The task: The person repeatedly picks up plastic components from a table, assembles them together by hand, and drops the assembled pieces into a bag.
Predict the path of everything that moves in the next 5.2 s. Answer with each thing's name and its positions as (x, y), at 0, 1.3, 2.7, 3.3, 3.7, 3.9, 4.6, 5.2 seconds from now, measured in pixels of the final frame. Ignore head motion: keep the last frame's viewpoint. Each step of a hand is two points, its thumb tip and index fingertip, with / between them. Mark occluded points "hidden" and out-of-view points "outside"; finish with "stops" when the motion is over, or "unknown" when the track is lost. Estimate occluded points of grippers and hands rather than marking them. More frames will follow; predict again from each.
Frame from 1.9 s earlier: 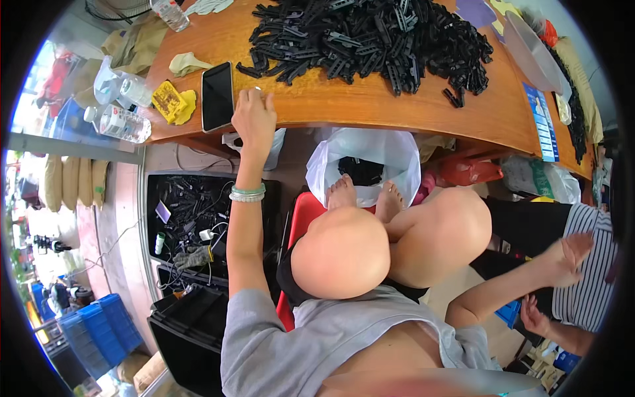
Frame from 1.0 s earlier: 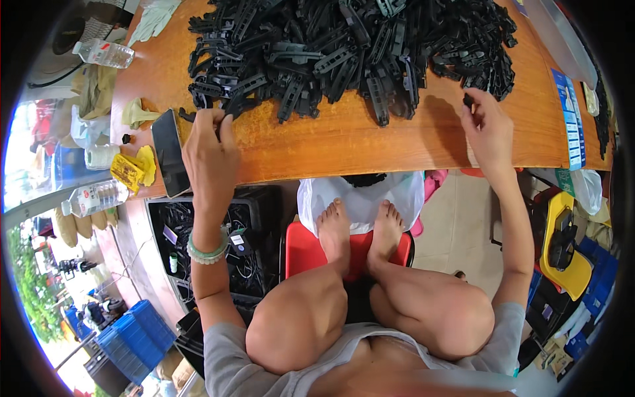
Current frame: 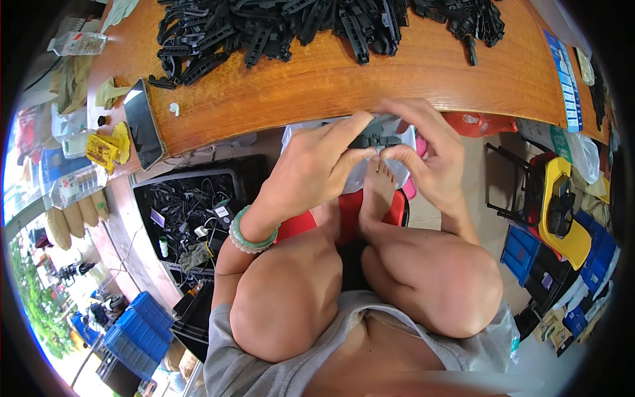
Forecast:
small black plastic clip: (470, 51) (470, 51) (397, 135) (393, 127) hidden hidden hidden hidden
long black plastic strip: hidden hidden hidden hidden hidden hidden (389, 96) (394, 123)
small black plastic clip: hidden hidden hidden hidden hidden hidden (403, 110) (398, 140)
left hand: (365, 151)/(370, 117) (340, 51)/(346, 40) (380, 145)/(389, 114) (381, 140)/(384, 112) (358, 33)/(359, 23) (382, 30)/(373, 19) (384, 112)/(387, 93) (390, 154)/(386, 115)
right hand: (385, 139)/(394, 97) (413, 97)/(416, 87) (397, 138)/(404, 106) (398, 132)/(402, 109) (419, 74)/(414, 67) (444, 26)/(441, 20) (401, 111)/(405, 100) (397, 143)/(406, 100)

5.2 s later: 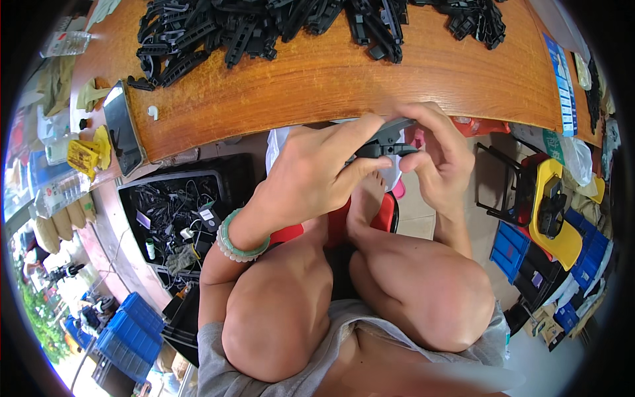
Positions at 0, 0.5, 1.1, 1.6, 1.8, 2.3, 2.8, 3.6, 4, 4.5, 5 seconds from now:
long black plastic strip: (387, 131) (388, 135) (391, 145) (388, 138) (375, 137) hidden hidden hidden hidden hidden hidden
small black plastic clip: (391, 150) (390, 151) (393, 160) (391, 147) (379, 145) hidden hidden hidden hidden hidden hidden
bunch of small black plastic clips: (472, 20) (472, 20) (472, 20) (472, 20) (472, 20) (458, 12) (416, 36) (423, 43) stops
long black plastic strip: hidden hidden hidden hidden hidden hidden hidden (265, 48) (262, 93) hidden hidden
left hand: (382, 164)/(378, 122) (384, 171)/(380, 125) (383, 174)/(378, 133) (383, 168)/(382, 130) (370, 140)/(369, 113) (408, 43)/(409, 19) (353, 58)/(356, 23) (278, 50)/(260, 50) (271, 85)/(268, 73) (271, 88)/(271, 81) (315, 185)/(325, 178)
right hand: (390, 154)/(402, 106) (387, 163)/(396, 112) (390, 155)/(401, 124) (393, 152)/(399, 126) (387, 146)/(389, 130) outside (416, 31)/(424, 9) (415, 49)/(413, 36) (414, 51)/(413, 36) (414, 44)/(416, 27) (428, 43)/(431, 37)

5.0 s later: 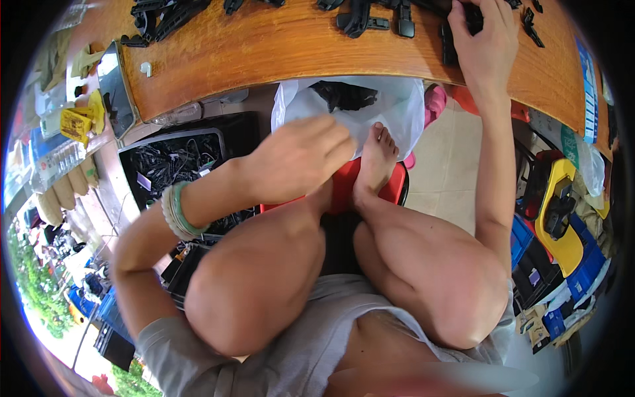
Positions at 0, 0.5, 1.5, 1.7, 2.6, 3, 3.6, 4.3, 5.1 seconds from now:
long black plastic strip: hidden hidden hidden (354, 90) (403, 72) (406, 90) (390, 116) (389, 114) hidden
small black plastic clip: hidden hidden (548, 21) (527, 17) (408, 100) (405, 116) (397, 131) (393, 126) hidden
left hand: (322, 148)/(333, 140) (333, 94)/(335, 90) (315, 138)/(323, 124) (361, 97)/(367, 89) (389, 110)/(395, 60) (399, 130)/(398, 75) (380, 146)/(387, 96) (381, 144)/(384, 102) (336, 13)/(315, 5)
right hand: (463, 7)/(468, 1) (456, 34)/(459, 24) unknown

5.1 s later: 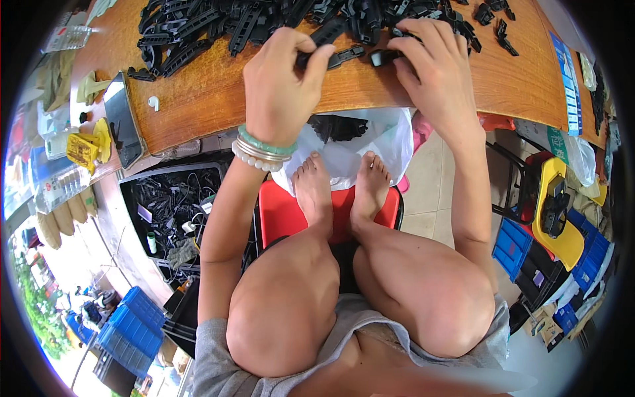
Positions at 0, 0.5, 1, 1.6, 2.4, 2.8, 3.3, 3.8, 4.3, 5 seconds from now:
long black plastic strip: (310, 55) (370, 83) (368, 104) (383, 127) (376, 130) (373, 126) (368, 123) (369, 120) hidden hidden
small black plastic clip: (385, 57) (369, 112) (375, 118) (382, 147) (379, 142) (376, 137) (371, 134) (370, 130) hidden hidden
long black plastic strip: hidden (324, 34) (324, 34) (324, 34) (324, 34) (324, 34) (324, 34) (324, 34) (324, 34) (353, 99)
small black plastic clip: (346, 56) (346, 56) (346, 56) (346, 56) (346, 56) (346, 56) (346, 56) (346, 56) (346, 56) (365, 135)
left hand: (327, 55)/(309, 48) (352, 95)/(361, 89) (377, 135)/(367, 94) (377, 160)/(373, 114) (373, 155)/(370, 117) (368, 154)/(368, 117) (364, 153)/(365, 117) (352, 96)/(368, 101) (330, 47)/(315, 56) (343, 85)/(355, 81)
right hand: (407, 59)/(399, 44) (388, 119)/(390, 101) (396, 123)/(403, 104) (387, 151)/(398, 110) (386, 145)/(390, 116) (381, 139)/(386, 116) (377, 141)/(379, 117) (387, 106)/(375, 104) (382, 81)/(378, 74) (383, 130)/(378, 114)

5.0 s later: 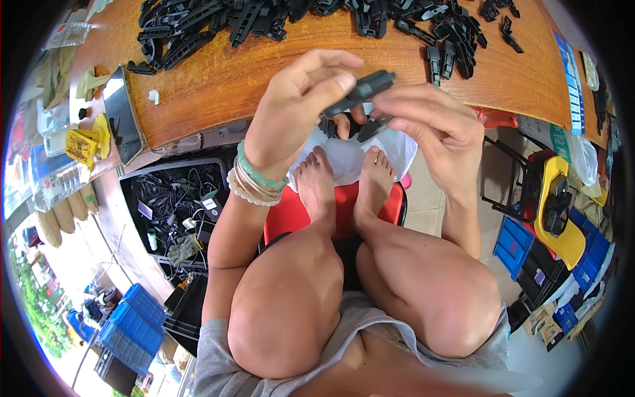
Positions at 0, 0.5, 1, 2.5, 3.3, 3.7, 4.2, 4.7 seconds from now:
long black plastic strip: (361, 91) (382, 100) (394, 120) hidden hidden hidden hidden hidden
small black plastic clip: (373, 128) (397, 115) (393, 137) hidden hidden hidden hidden hidden
long black plastic strip: hidden hidden hidden hidden (372, 48) (372, 95) (380, 102) (381, 120)
small black plastic clip: (434, 66) (434, 66) (434, 66) (424, 72) (414, 89) (385, 114) (381, 120) (386, 133)
left hand: (350, 77)/(361, 73) (382, 120)/(384, 96) (385, 153)/(389, 106) (373, 52)/(381, 23) (329, 56)/(338, 45) (361, 95)/(372, 93) (378, 136)/(378, 92) (379, 149)/(376, 106)
right hand: (390, 124)/(386, 107) (401, 121)/(408, 109) (395, 144)/(407, 102) (423, 83)/(433, 70) (410, 94)/(407, 75) (391, 126)/(388, 103) (393, 128)/(396, 108) (389, 139)/(391, 98)

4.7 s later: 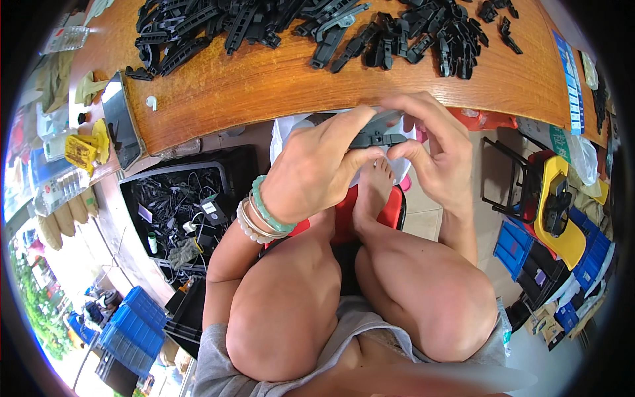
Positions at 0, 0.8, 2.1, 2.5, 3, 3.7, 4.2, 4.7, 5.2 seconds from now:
long black plastic strip: hidden hidden (378, 73) (394, 87) (390, 107) (387, 112) hidden hidden hidden
small black plastic clip: hidden hidden (378, 96) (399, 107) (390, 120) (391, 121) hidden hidden hidden
long black plastic strip: hidden hidden hidden (328, 46) (328, 46) (328, 46) (317, 58) (307, 70) (380, 94)
small black plastic clip: hidden hidden hidden hidden hidden hidden hidden (423, 35) (375, 116)
left hand: (375, 155)/(372, 111) (373, 148)/(368, 114) (371, 63)/(375, 65) (386, 122)/(384, 74) (380, 135)/(385, 96) (385, 141)/(378, 102) (336, 37)/(316, 37) (302, 53)/(308, 55) (363, 93)/(371, 83)
right hand: (386, 144)/(387, 103) (390, 132)/(388, 113) (389, 100)/(388, 84) (399, 112)/(410, 92) (389, 125)/(400, 92) (394, 123)/(398, 102) (375, 65)/(363, 49) (430, 39)/(419, 19) (395, 121)/(391, 101)

